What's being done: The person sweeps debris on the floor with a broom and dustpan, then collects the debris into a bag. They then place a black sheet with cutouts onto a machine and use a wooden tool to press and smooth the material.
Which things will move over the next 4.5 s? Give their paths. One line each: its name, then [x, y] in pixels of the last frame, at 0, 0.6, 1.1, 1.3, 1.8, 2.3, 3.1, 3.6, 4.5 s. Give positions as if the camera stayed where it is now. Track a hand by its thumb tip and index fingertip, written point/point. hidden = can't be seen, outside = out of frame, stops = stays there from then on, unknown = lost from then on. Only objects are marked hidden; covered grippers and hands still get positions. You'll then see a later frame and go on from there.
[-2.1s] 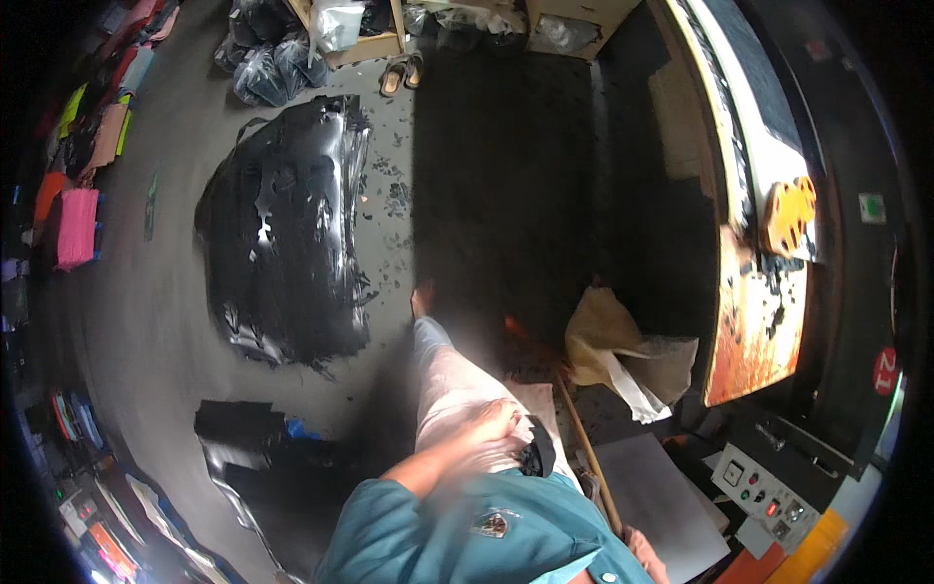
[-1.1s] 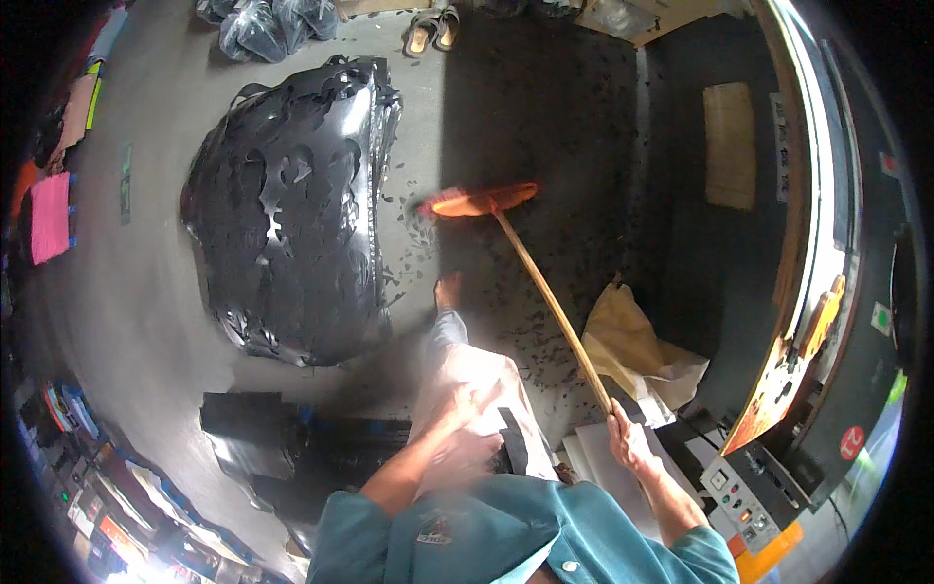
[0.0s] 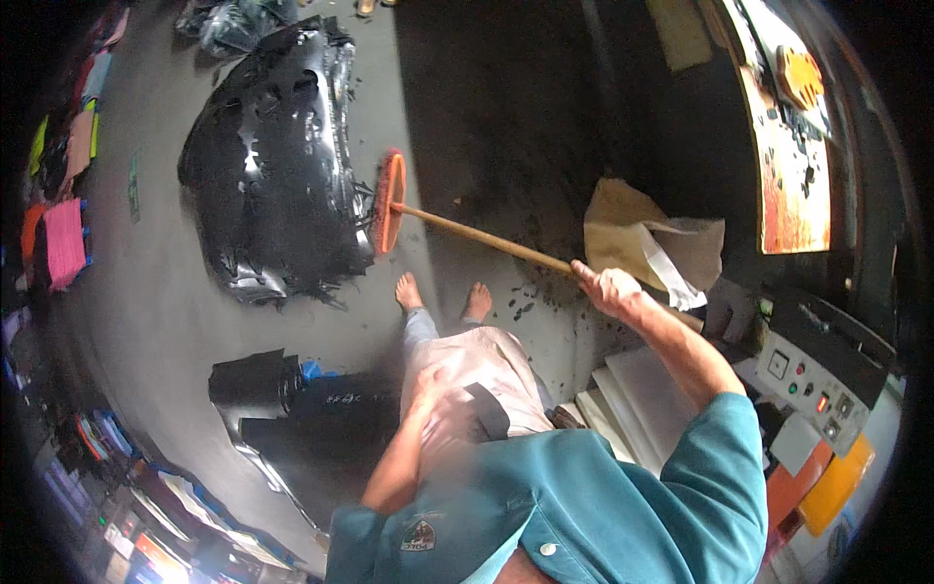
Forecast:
orange broom with wooden handle: [470, 234] [607, 267] [531, 23] [517, 25] [513, 63] [511, 108] [583, 55] [583, 139] [589, 180]
left hand: [449, 364]/[448, 360] [463, 302]/[463, 300] [434, 219]/[433, 227] [421, 209]/[420, 216] [428, 208]/[429, 207] [433, 189]/[433, 191] [401, 209]/[399, 215] [408, 197]/[408, 203] [394, 203]/[392, 211]
right hand: [592, 286]/[581, 261] [690, 377]/[690, 358] [549, 90]/[559, 85] [534, 96]/[542, 89] [572, 155]/[576, 135] [567, 212]/[569, 199] [586, 111]/[593, 104] [583, 239]/[591, 231] [554, 239]/[565, 240]

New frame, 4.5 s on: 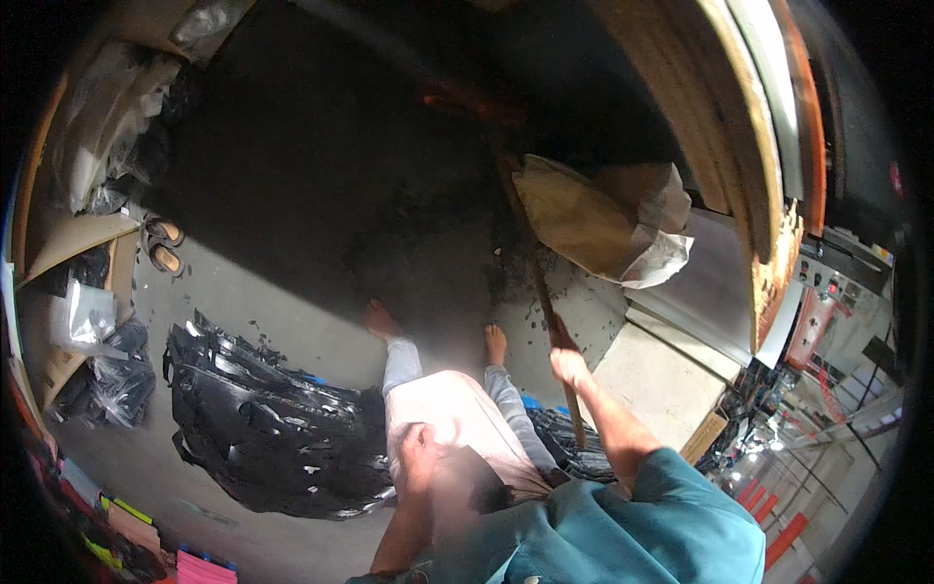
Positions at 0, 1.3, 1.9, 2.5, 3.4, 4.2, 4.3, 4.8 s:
orange broom with wooden handle: [525, 234] [549, 316] [524, 290] [563, 375] [611, 370] [573, 398] [557, 391] [542, 376]
left hand: [428, 429]/[431, 429] [481, 428]/[485, 425] [468, 439]/[473, 437] [441, 423]/[444, 427] [444, 414]/[444, 419] [385, 355]/[380, 360] [381, 353]/[377, 358] [389, 346]/[386, 354]
right hand: [551, 333]/[555, 314] [645, 365]/[640, 344] [607, 371]/[603, 350] [612, 470]/[613, 452] [592, 417]/[588, 413] [553, 472]/[554, 458] [538, 463]/[543, 449] [538, 526]/[554, 495]

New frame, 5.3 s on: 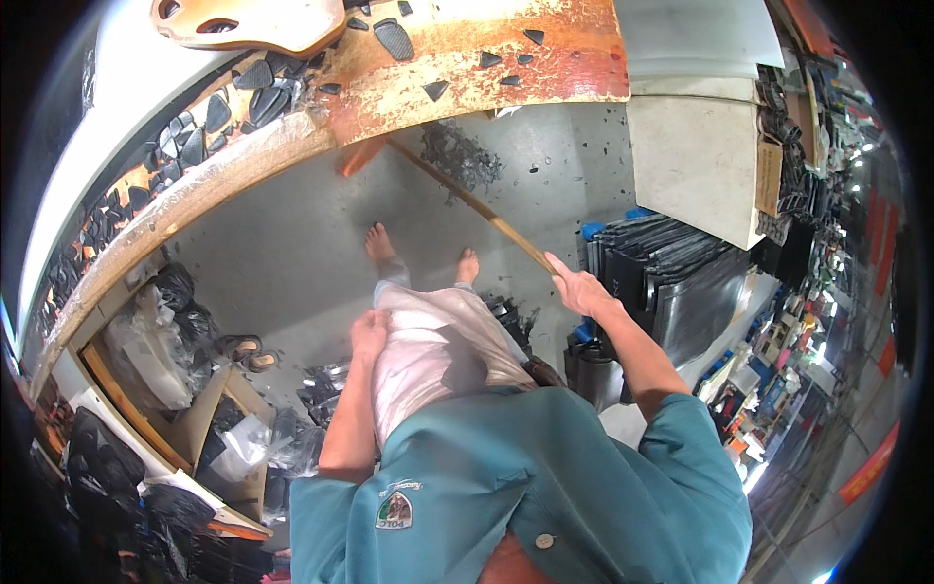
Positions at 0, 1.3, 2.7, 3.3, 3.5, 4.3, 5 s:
orange broom with wooden handle: [467, 197] [599, 224] [623, 159] [654, 159] [655, 146] [639, 132] [652, 140]
left hand: [381, 311]/[386, 315] [513, 248]/[508, 251] [581, 176]/[573, 179] [633, 104]/[627, 107] [634, 22]/[629, 26] outside outside
right hand: [554, 281]/[548, 252] [644, 326]/[643, 301] [664, 260]/[664, 239] [684, 273]/[683, 257] [686, 249]/[686, 236] [693, 197]/[689, 201] [709, 214]/[706, 210]

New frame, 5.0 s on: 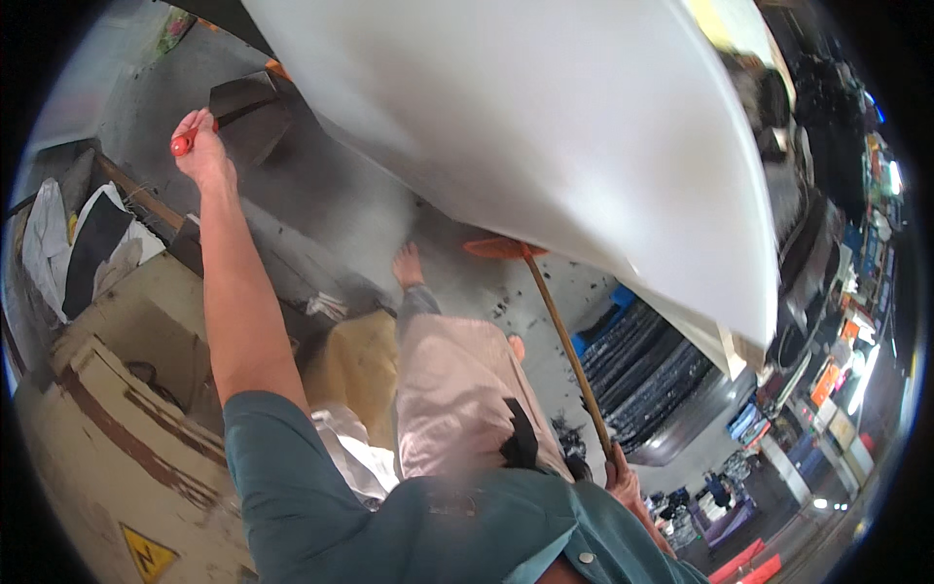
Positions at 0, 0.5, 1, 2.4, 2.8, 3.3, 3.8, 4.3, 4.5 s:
orange broom with wooden handle: [560, 331] [582, 358] [577, 422] [490, 478] [482, 495] [451, 531] [468, 510] [496, 500] [466, 505]
long-handled dustpan with red grip: [245, 117] [339, 302] [467, 433] [383, 435] [440, 421] [442, 435] [396, 432] [405, 426] [406, 421]
left hand: [206, 115]/[194, 114] [381, 430]/[368, 442] [505, 567]/[502, 572] [407, 494]/[410, 493] [422, 487]/[424, 484] [425, 493]/[426, 495] [416, 504]/[419, 506] [434, 499]/[435, 500] [438, 491]/[440, 491]
right hand: [609, 466]/[618, 444] [615, 444]/[622, 422] [616, 484]/[623, 464] [521, 511]/[527, 489] [497, 522]/[502, 503] [468, 554]/[467, 538] [494, 560]/[501, 544] [502, 533]/[512, 517] [483, 552]/[489, 536]

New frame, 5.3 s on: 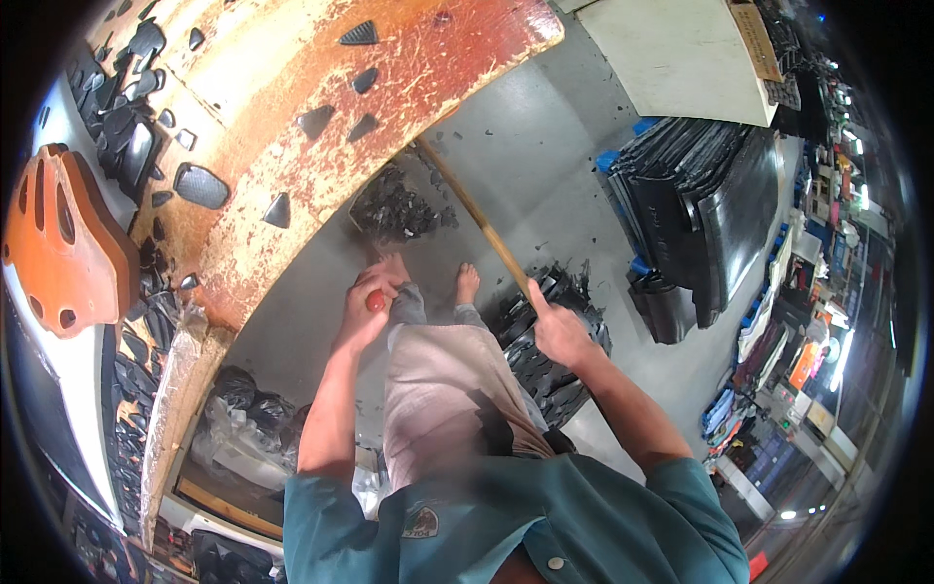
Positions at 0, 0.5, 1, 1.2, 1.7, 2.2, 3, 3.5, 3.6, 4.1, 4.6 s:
orange broom with wooden handle: [479, 219] [498, 223] [495, 254] [527, 256] [509, 262] [451, 294] [457, 291] [513, 254] [512, 253] [466, 240] [496, 250]
long-handled dustpan with red grip: [382, 216] [353, 253] [359, 244] [372, 229] [400, 202] [393, 205] [379, 211] [371, 219] [367, 223] [337, 273] [346, 309]
left hand: [386, 295]/[389, 296] [345, 339]/[348, 339] [349, 321]/[349, 323] [364, 299]/[366, 300] [413, 243]/[416, 244] [397, 246]/[400, 248] [384, 261]/[390, 263] [343, 291]/[344, 293] [336, 304]/[336, 307] [316, 366]/[317, 373] [320, 402]/[322, 413]
right hand: [548, 331]/[542, 286] [576, 347]/[571, 307] [560, 355]/[562, 326] [581, 371]/[587, 341] [537, 368]/[546, 329] [529, 434]/[526, 393] [517, 426]/[508, 387] [584, 398]/[585, 351] [583, 389]/[583, 343] [553, 324]/[551, 293] [630, 295]/[604, 275]

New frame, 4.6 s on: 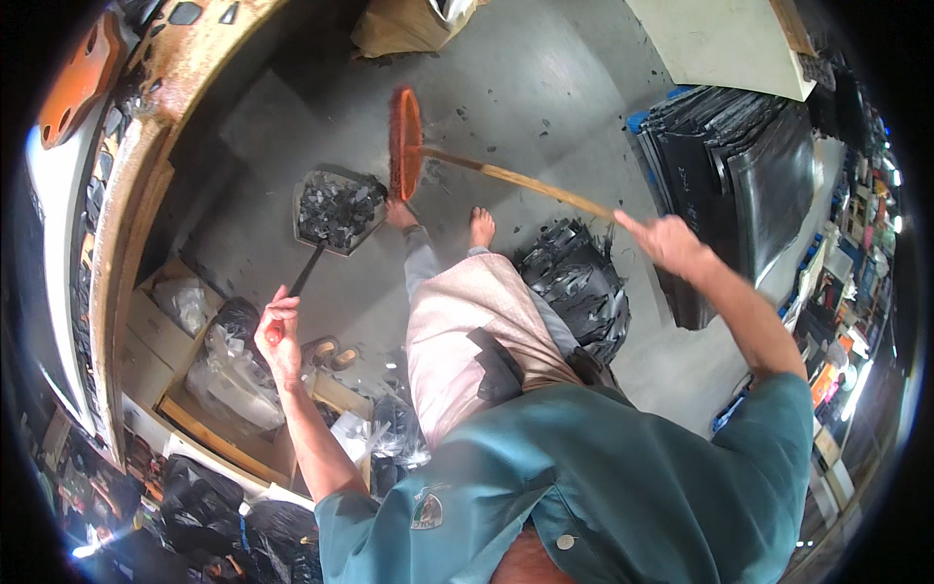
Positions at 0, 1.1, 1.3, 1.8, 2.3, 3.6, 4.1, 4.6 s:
orange broom with wooden handle: [504, 174] [559, 165] [562, 186] [550, 214] [537, 193] [489, 238] [509, 196] [487, 212]
long-handled dustpan with red grip: [336, 213] [432, 145] [437, 139] [439, 138] [436, 135] [414, 150] [412, 149] [405, 151]
left hand: [295, 307]/[294, 319] [423, 193]/[433, 193] [438, 187]/[445, 185] [457, 181]/[466, 181] [449, 179]/[456, 182] [430, 201]/[433, 209] [420, 201]/[428, 202] [418, 201]/[420, 200]
right hand: [648, 239]/[620, 210] [607, 275]/[613, 251] [614, 305]/[622, 279] [573, 319]/[586, 283] [593, 347]/[600, 295] [551, 382]/[544, 336] [559, 326]/[561, 280] [571, 382]/[568, 330]

